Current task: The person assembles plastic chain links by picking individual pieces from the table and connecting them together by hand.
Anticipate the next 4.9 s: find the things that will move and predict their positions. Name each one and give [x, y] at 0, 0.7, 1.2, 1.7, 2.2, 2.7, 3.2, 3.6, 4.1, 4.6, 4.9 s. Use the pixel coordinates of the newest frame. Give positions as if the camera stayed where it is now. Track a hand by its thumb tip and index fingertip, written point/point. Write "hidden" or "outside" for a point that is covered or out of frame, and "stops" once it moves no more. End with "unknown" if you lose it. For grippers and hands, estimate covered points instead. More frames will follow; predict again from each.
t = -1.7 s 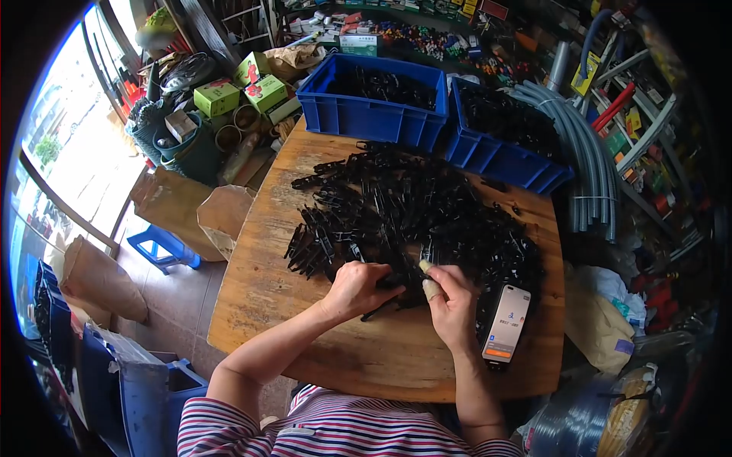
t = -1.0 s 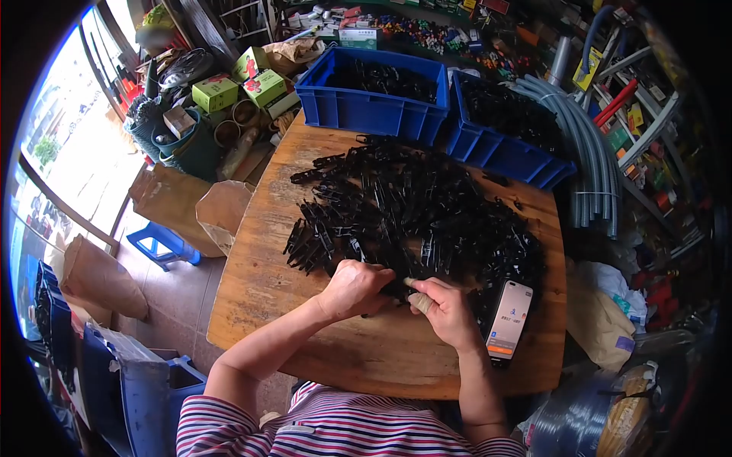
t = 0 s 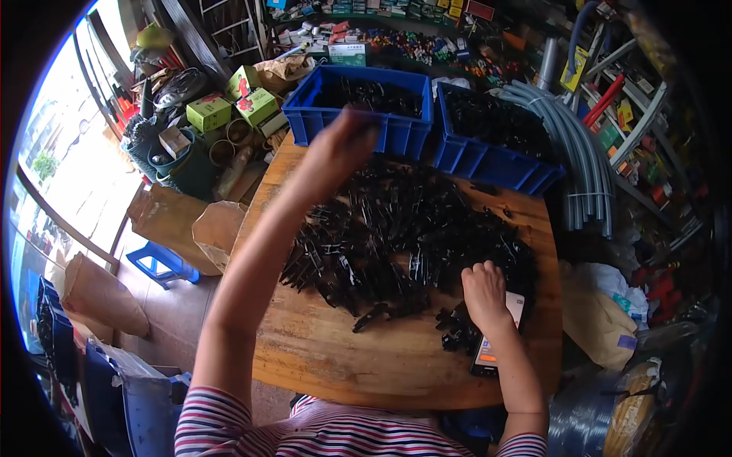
black plastic link: hidden hidden [380, 226] [385, 270] [387, 295] [383, 305] [371, 69] hidden hidden hidden hidden
left hand: [371, 137]/[367, 129] [368, 234]/[375, 217] [382, 240]/[378, 220] [392, 281]/[374, 271] [387, 305]/[374, 292] [384, 316]/[370, 302] [374, 87]/[361, 73] [360, 217]/[350, 205] [394, 298]/[384, 284] [397, 305]/[390, 290] [397, 307]/[386, 294]
right hand: [469, 281]/[468, 279] [456, 287]/[456, 285] [437, 286]/[440, 279] [411, 283]/[413, 271] [402, 303]/[405, 290] [399, 316]/[397, 300] [462, 287]/[461, 287] [463, 287]/[460, 284] [434, 275]/[440, 266] [412, 294]/[417, 291] [407, 299]/[415, 300]

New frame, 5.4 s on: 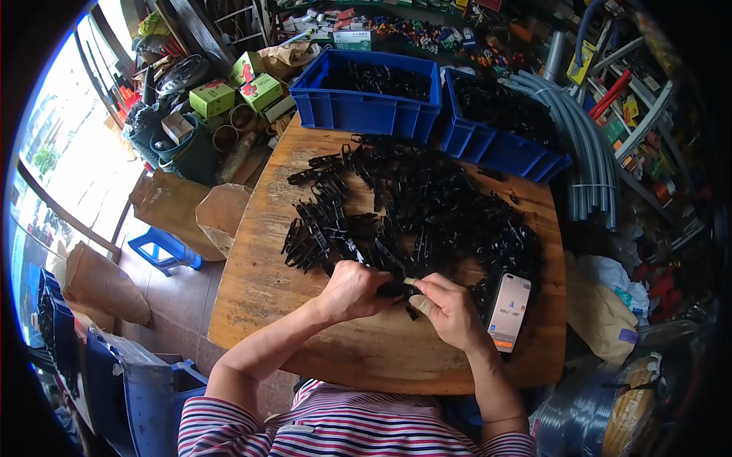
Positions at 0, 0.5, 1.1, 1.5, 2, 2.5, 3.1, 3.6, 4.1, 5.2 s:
black plastic link: [395, 289] [393, 290] [388, 262] hidden hidden hidden hidden hidden hidden hidden
black plastic link: hidden hidden hidden hidden [388, 245] [395, 274] [393, 285] [387, 214] hidden hidden
left hand: [399, 300]/[386, 288] [401, 300]/[387, 289] [403, 262]/[396, 256] [375, 163]/[369, 152] [386, 230]/[406, 229] [408, 285]/[388, 277] [400, 303]/[389, 288] [394, 215]/[397, 203] [347, 194]/[350, 181] [407, 296]/[393, 281]
right hand: [412, 302]/[414, 286] [408, 298]/[408, 276] [444, 279]/[444, 275] [459, 272]/[458, 267] [432, 266]/[433, 256] [413, 285]/[417, 274] [406, 304]/[408, 281] [443, 276]/[450, 272] [458, 273]/[465, 267] [415, 296]/[417, 283]

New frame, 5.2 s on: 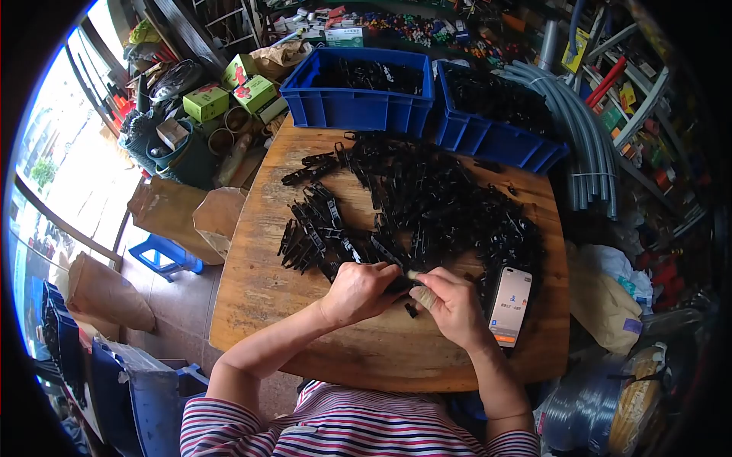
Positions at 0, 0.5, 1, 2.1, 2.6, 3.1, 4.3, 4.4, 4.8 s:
black plastic link: hidden hidden hidden [405, 308] [402, 279] [397, 274] [393, 289] [391, 284] [362, 197]
left hand: [404, 294]/[390, 279] [404, 293]/[392, 278] [377, 53]/[350, 31] [408, 318]/[411, 305] [404, 294]/[401, 274] [403, 285]/[395, 269] [398, 300]/[387, 286] [394, 295]/[382, 282] [378, 198]/[370, 192]
right hand: [412, 294]/[414, 281] [418, 294]/[416, 279] [472, 285]/[467, 278] [450, 280]/[448, 273] [430, 277]/[430, 261] [418, 280]/[422, 268] [413, 301]/[409, 280] [411, 300]/[408, 285] [457, 273]/[458, 264]

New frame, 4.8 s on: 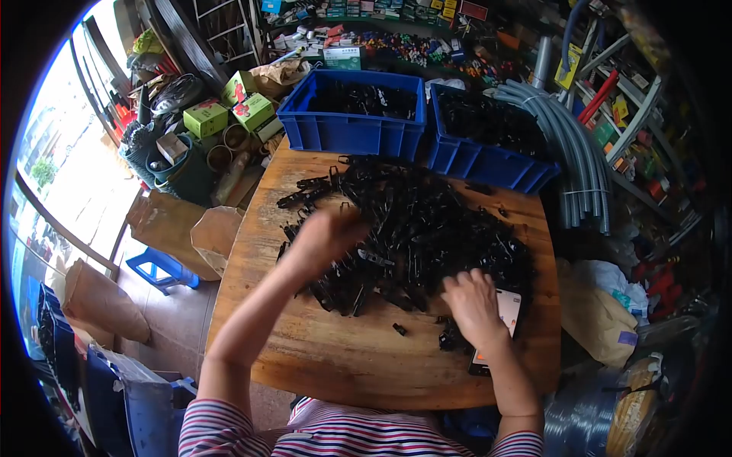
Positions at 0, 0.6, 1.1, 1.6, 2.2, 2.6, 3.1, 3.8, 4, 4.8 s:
black plastic link: hidden hidden [383, 278] [384, 292] [383, 315] [384, 305] [389, 309] hidden hidden hidden
black plastic link: hidden hidden hidden hidden hidden hidden hidden hidden [352, 208] [384, 302]
left hand: [368, 224]/[361, 219] [375, 261]/[381, 245] [376, 291]/[382, 271] [392, 300]/[370, 295] [380, 322]/[374, 309] [380, 312]/[371, 306] [382, 316]/[370, 310] [359, 207]/[341, 195] [355, 217]/[351, 203] [398, 311]/[380, 303]
right hand: [446, 296]/[447, 286] [446, 287]/[443, 280] [396, 293]/[401, 285] [400, 300]/[412, 295] [395, 323]/[392, 307] [403, 309]/[400, 296] [407, 313]/[407, 309] [458, 301]/[452, 296] [438, 293]/[433, 281] [402, 302]/[405, 291]

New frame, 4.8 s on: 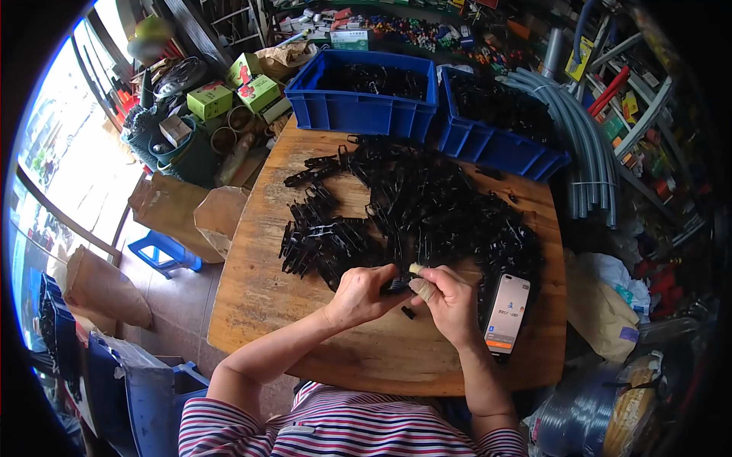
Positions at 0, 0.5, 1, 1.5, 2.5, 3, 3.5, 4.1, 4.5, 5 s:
black plastic link: hidden hidden hidden hidden [386, 240] [390, 274] [394, 280] [395, 296] [401, 295] [397, 57]
left hand: [409, 293]/[390, 284] [399, 293]/[385, 283] [394, 301]/[387, 288] [406, 311]/[391, 294] [397, 257]/[391, 232] [401, 282]/[391, 267] [398, 289]/[385, 280] [404, 309]/[395, 295] [405, 308]/[393, 297] [400, 77]/[382, 46]
right hand: [414, 283]/[418, 272] [412, 291]/[413, 281] [407, 302]/[405, 288] [420, 302]/[418, 295] [457, 266]/[455, 253] [413, 285]/[418, 267] [410, 293]/[412, 276] [415, 311]/[408, 286] [417, 306]/[414, 293] [472, 262]/[470, 265]

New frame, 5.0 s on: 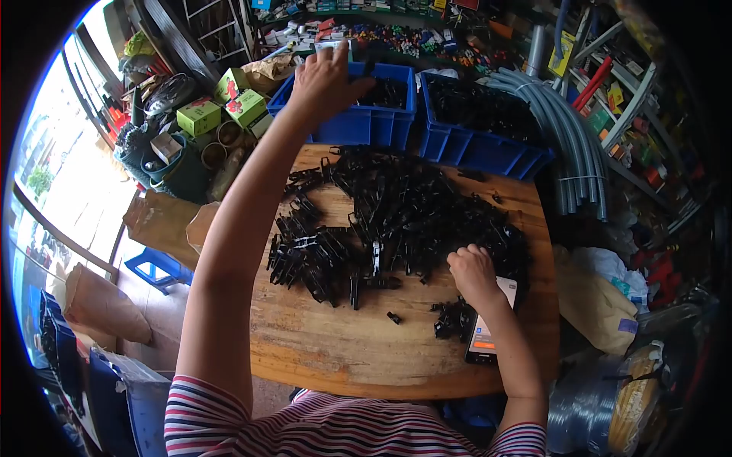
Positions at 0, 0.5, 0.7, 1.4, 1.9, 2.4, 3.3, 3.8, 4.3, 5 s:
black plastic link: hidden [375, 268] [370, 278] [377, 294] [377, 302] [376, 271] hidden hidden hidden hidden
black plastic link: hidden hidden hidden hidden hidden hidden [364, 225] [381, 272] [380, 287] [382, 289]
small black plastic insert: hidden hidden hidden hidden hidden hidden hidden hidden [403, 284] [398, 307]
left hand: [371, 89]/[352, 59] [373, 282]/[376, 260] [380, 287]/[371, 272] [389, 300]/[372, 292] [382, 309]/[374, 295] [385, 274]/[380, 264] [362, 228]/[355, 212] [389, 288]/[393, 268] [387, 292]/[382, 278] [378, 289]/[370, 280]
right hand: [455, 265]/[454, 268] [421, 277]/[422, 264] [403, 287]/[403, 272] [393, 301]/[400, 289] [389, 313]/[389, 296] [431, 288]/[429, 280] [443, 271]/[444, 263] [407, 281]/[412, 268] [404, 293]/[408, 282] [407, 311]/[406, 299]

